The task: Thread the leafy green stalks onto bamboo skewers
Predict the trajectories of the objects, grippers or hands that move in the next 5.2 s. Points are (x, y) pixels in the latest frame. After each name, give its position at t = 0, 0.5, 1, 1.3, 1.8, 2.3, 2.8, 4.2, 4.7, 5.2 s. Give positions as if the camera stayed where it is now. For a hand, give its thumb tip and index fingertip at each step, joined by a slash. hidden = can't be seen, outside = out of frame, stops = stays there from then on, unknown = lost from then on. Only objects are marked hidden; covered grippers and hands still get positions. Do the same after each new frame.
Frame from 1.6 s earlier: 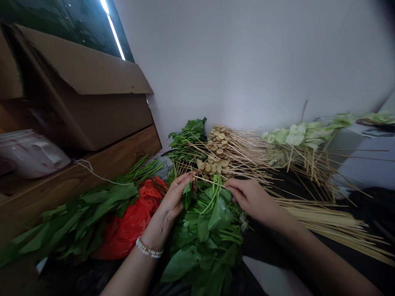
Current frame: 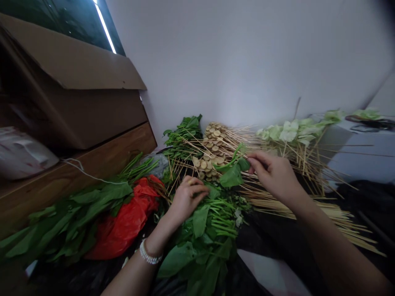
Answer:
bamboo skewer with leafy greens: (239, 155) (233, 159) (222, 169) (212, 180) (212, 181) (209, 183) (208, 186) (234, 157) (215, 180) (214, 180)
leafy green stalk: hidden (206, 197) (183, 173) (185, 175) (186, 176) (187, 178) (201, 189) hidden hidden hidden
left hand: (207, 191)/(210, 191) (207, 197)/(212, 198) (184, 171)/(181, 166) (188, 174)/(183, 170) (188, 175)/(184, 171) (189, 177)/(186, 174) (200, 185)/(196, 183) (189, 172)/(190, 170) (187, 173)/(185, 170) (188, 174)/(186, 171)
right hand: (251, 161)/(244, 163) (244, 164)/(238, 168) (234, 174)/(228, 179) (223, 184)/(219, 190) (223, 185)/(218, 190) (221, 187)/(216, 195) (217, 190)/(212, 198) (244, 163)/(237, 165) (226, 183)/(222, 190) (225, 184)/(225, 195)

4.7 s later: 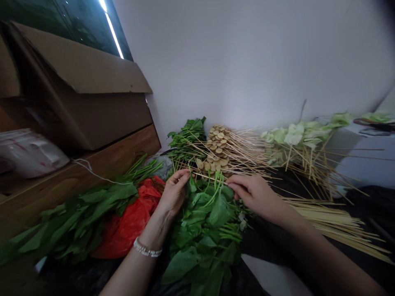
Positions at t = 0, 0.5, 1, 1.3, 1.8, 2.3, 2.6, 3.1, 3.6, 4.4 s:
bamboo skewer with leafy greens: (219, 182) (218, 183) (215, 184) (213, 186) (239, 156) (239, 155) (240, 155) (226, 172) (217, 183) (217, 184)
leafy green stalk: (192, 183) (194, 184) (196, 186) (201, 191) (221, 153) (223, 152) (223, 152) (209, 174) hidden hidden
leafy green stalk: hidden hidden hidden hidden hidden (208, 206) (198, 195) (186, 176) (190, 179) (193, 181)
left hand: (191, 175)/(189, 171) (192, 176)/(190, 173) (195, 178)/(192, 176) (200, 181)/(198, 183) (200, 179)/(199, 178) (219, 214)/(221, 210) (207, 191)/(205, 188) (187, 174)/(185, 169) (191, 176)/(188, 172) (193, 178)/(192, 175)
right hand: (230, 185)/(226, 193) (229, 187)/(229, 197) (227, 188)/(224, 197) (223, 190)/(219, 197) (249, 163)/(243, 165) (250, 162)/(244, 164) (250, 162)/(245, 165) (238, 175)/(233, 180) (228, 187)/(226, 196) (228, 188)/(224, 196)

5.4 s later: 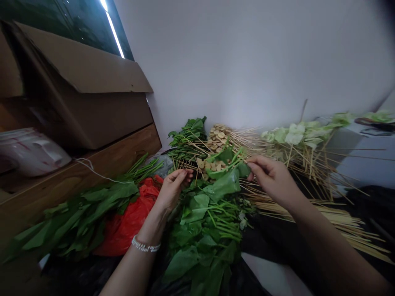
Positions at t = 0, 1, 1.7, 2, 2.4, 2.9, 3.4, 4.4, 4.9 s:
bamboo skewer with leafy greens: (238, 160) (240, 165) (225, 175) (224, 176) (224, 176) (222, 178) (221, 176) stops
leafy green stalk: (189, 183) (192, 174) (191, 179) (192, 180) (191, 181) (191, 183) (193, 181) (197, 185) (199, 184)
left hand: (189, 172)/(192, 172) (192, 168)/(190, 167) (198, 163)/(196, 164) (198, 164)/(196, 165) (198, 164)/(196, 165) (197, 167)/(195, 167) (199, 165)/(194, 167) (199, 170)/(196, 170) (203, 168)/(203, 166)
right hand: (247, 166)/(242, 169) (251, 168)/(245, 174) (236, 179)/(233, 189) (236, 180)/(233, 190) (235, 179)/(232, 189) (232, 180)/(230, 191) (230, 180)/(228, 190) (229, 182)/(226, 191) (227, 182)/(225, 191)

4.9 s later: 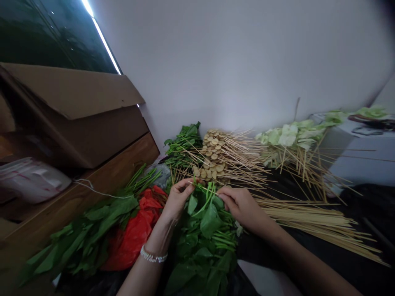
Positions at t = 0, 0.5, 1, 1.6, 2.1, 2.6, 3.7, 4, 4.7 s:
bamboo skewer with leafy greens: (210, 192) (198, 178) (188, 119) (187, 137) hidden hidden hidden hidden hidden
bamboo skewer: hidden hidden hidden hidden hidden (272, 200) (221, 187) (211, 201) (210, 202)
leafy green stalk: (193, 201) (178, 175) hidden hidden hidden hidden hidden hidden hidden
leafy green stalk: hidden hidden hidden hidden hidden hidden (186, 187) (192, 195) (197, 196)
left hand: (195, 185)/(196, 181) (177, 175)/(178, 162) (173, 182)/(174, 179) (171, 182)/(174, 179) (176, 173)/(177, 171) (195, 196)/(198, 194) (186, 190)/(186, 182) (194, 200)/(194, 197) (198, 202)/(197, 196)
right hand: (220, 196)/(218, 205) (225, 187)/(221, 195) (205, 136)/(201, 137) (195, 143)/(196, 143) (274, 199)/(270, 201) (282, 205)/(279, 209) (238, 197)/(224, 186) (223, 207)/(211, 199) (223, 210)/(211, 200)

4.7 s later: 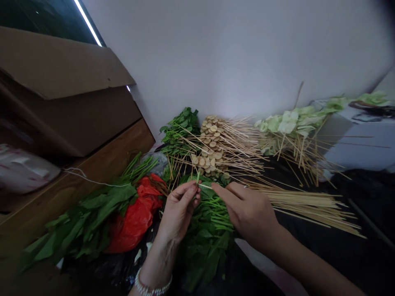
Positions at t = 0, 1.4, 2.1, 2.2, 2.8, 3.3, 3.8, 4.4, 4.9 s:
bamboo skewer: (211, 188) (210, 189) (212, 195) (212, 193) (223, 175) (226, 174) (228, 172) (215, 184) (215, 185)
leafy green stalk: (197, 183) (198, 183) (210, 191) (211, 190) (208, 176) (208, 177) (209, 176) (200, 188) (199, 190)
leafy green stalk: hidden hidden hidden hidden hidden hidden (186, 174) (188, 182) (190, 184)
left hand: (199, 188)/(197, 183) (200, 189)/(198, 184) (210, 197)/(209, 198) (211, 196)/(210, 197) (176, 188)/(183, 184) (216, 201)/(218, 200) (186, 173)/(186, 170) (187, 176)/(186, 172) (189, 178)/(190, 174)
right hand: (225, 195)/(212, 186) (224, 196)/(211, 187) (218, 199)/(213, 201) (216, 197)/(213, 201) (234, 183)/(228, 182) (235, 180)/(230, 180) (237, 178)/(233, 179) (226, 190)/(218, 190) (224, 190)/(217, 190)

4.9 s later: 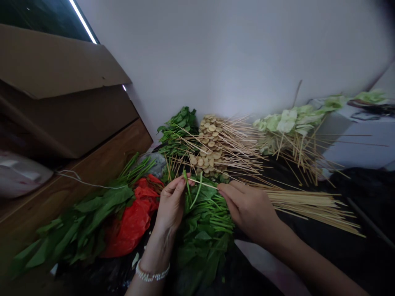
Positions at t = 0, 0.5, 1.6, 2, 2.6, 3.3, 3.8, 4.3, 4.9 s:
bamboo skewer: (214, 187) (215, 186) (214, 188) (213, 188) (228, 170) (232, 168) (217, 183) stops
leafy green stalk: (197, 192) (200, 192) (200, 192) (199, 195) (213, 173) (216, 170) (201, 191) stops
leafy green stalk: (188, 186) (189, 188) (192, 189) (196, 194) (210, 173) (212, 170) (198, 189) stops
leafy green stalk: hidden hidden hidden hidden hidden (202, 181) (185, 182) (185, 190) (187, 186)
left hand: (187, 180)/(188, 176) (189, 180)/(190, 179) (191, 181)/(190, 178) (198, 185)/(198, 186) (193, 183)/(195, 180) (200, 177)/(204, 176) (189, 176)/(188, 172) (190, 178)/(190, 174) (192, 178)/(190, 175)
right hand: (224, 192)/(216, 192) (225, 191)/(217, 191) (225, 192)/(219, 197) (223, 192)/(217, 196) (239, 176)/(232, 175) (243, 174)/(235, 172) (227, 187)/(219, 188) stops

